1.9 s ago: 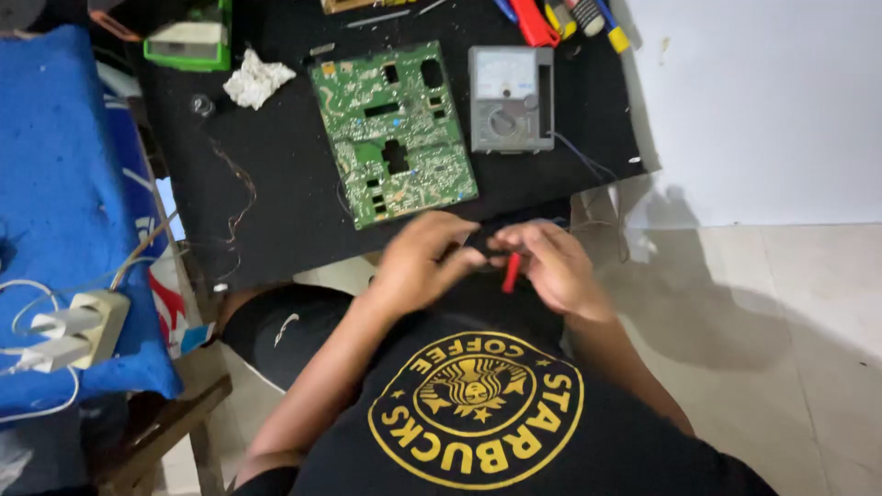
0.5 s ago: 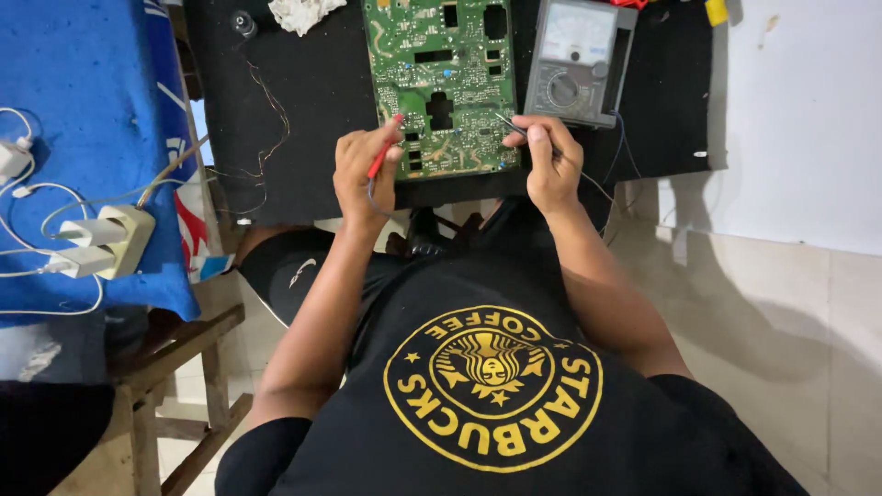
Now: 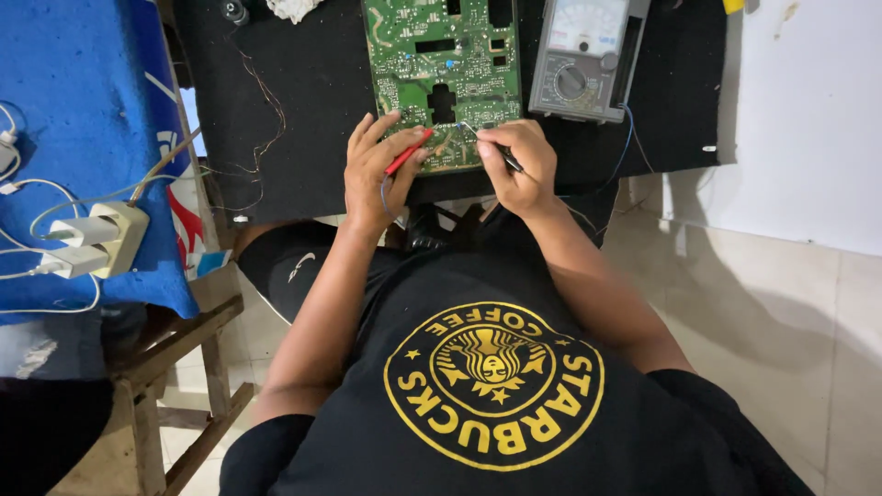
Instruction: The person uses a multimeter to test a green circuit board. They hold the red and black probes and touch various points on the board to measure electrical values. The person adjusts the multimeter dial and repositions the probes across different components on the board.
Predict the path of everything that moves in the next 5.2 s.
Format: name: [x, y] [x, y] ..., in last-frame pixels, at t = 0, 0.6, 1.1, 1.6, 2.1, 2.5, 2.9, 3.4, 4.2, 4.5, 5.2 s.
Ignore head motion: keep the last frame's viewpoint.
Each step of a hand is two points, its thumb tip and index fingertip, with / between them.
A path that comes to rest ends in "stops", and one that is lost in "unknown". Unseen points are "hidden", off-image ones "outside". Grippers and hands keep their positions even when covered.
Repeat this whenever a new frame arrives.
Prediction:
black multimeter probe: [502, 152] [485, 156] [480, 155] [479, 155] [478, 155] [471, 159] [474, 159] [477, 159] [483, 156] [488, 158] [480, 158]
right hand: [480, 143]/[478, 134] [470, 151]/[467, 142] [464, 151]/[460, 142] [465, 152]/[459, 142] [466, 153]/[461, 142] [457, 160]/[450, 145] [458, 160]/[451, 146] [461, 157]/[453, 144] [468, 155]/[462, 141] [471, 156]/[467, 144] [466, 152]/[459, 143]

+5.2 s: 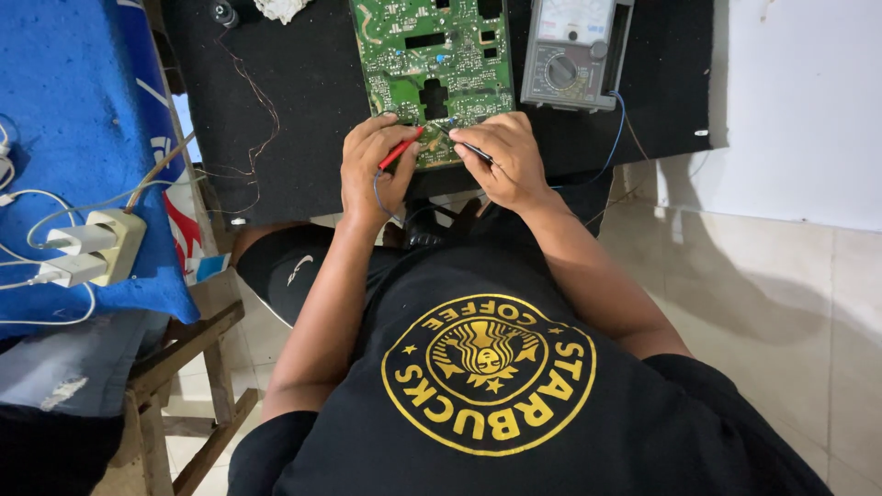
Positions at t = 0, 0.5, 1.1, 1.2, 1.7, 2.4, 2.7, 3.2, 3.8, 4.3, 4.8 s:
black multimeter probe: [474, 150] [482, 148] [479, 148] [479, 148] [479, 149] [479, 149] [479, 149] [483, 148] [485, 148] [493, 148] [492, 147]
right hand: [459, 145]/[452, 136] [464, 145]/[459, 136] [463, 144]/[458, 136] [462, 145]/[457, 137] [463, 144]/[458, 136] [464, 144]/[459, 136] [463, 145]/[458, 137] [465, 143]/[460, 135] [467, 142]/[464, 134] [475, 143]/[470, 137] [476, 140]/[471, 134]

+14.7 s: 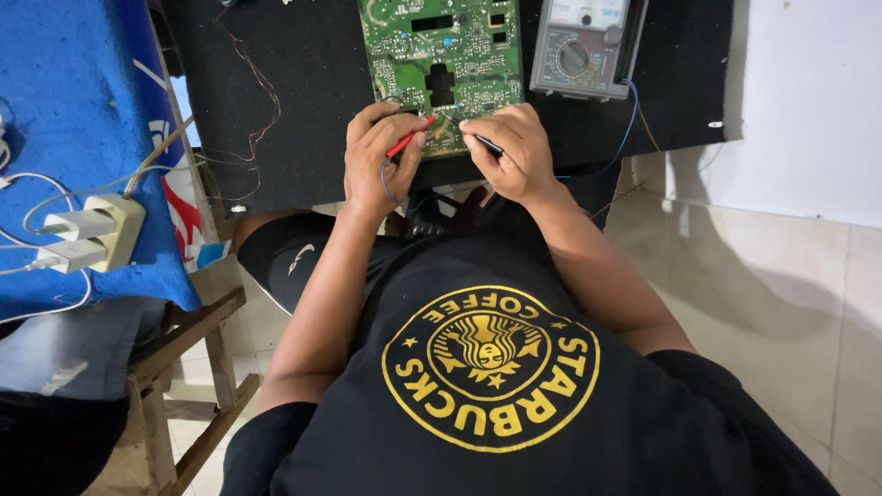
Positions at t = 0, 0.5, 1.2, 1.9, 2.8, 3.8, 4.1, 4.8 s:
red multimeter probe: [409, 138] [409, 137] [409, 139] [405, 143] [392, 144] stops
left hand: [422, 133]/[426, 123] [422, 132]/[426, 123] [423, 134]/[426, 125] [418, 140]/[424, 131] [405, 140]/[406, 133] stops

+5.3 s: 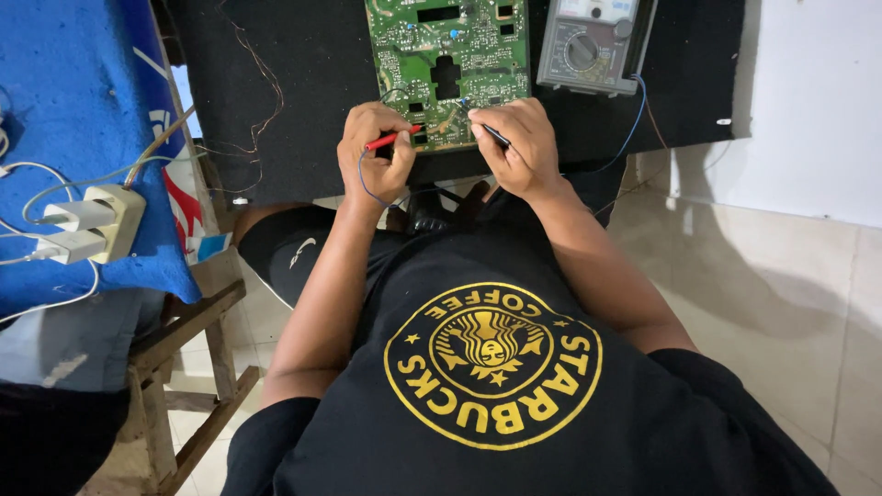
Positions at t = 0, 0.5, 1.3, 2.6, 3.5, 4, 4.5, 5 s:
black multimeter probe: [493, 134] [493, 133] [493, 133] [495, 144] [520, 129] [526, 132] [526, 120] [536, 116]
right hand: [475, 126]/[470, 118] [477, 128]/[469, 119] [475, 126]/[470, 119] [478, 130]/[470, 116] [510, 108]/[500, 89] [514, 112]/[504, 99] [511, 107]/[509, 92] [518, 104]/[514, 94]

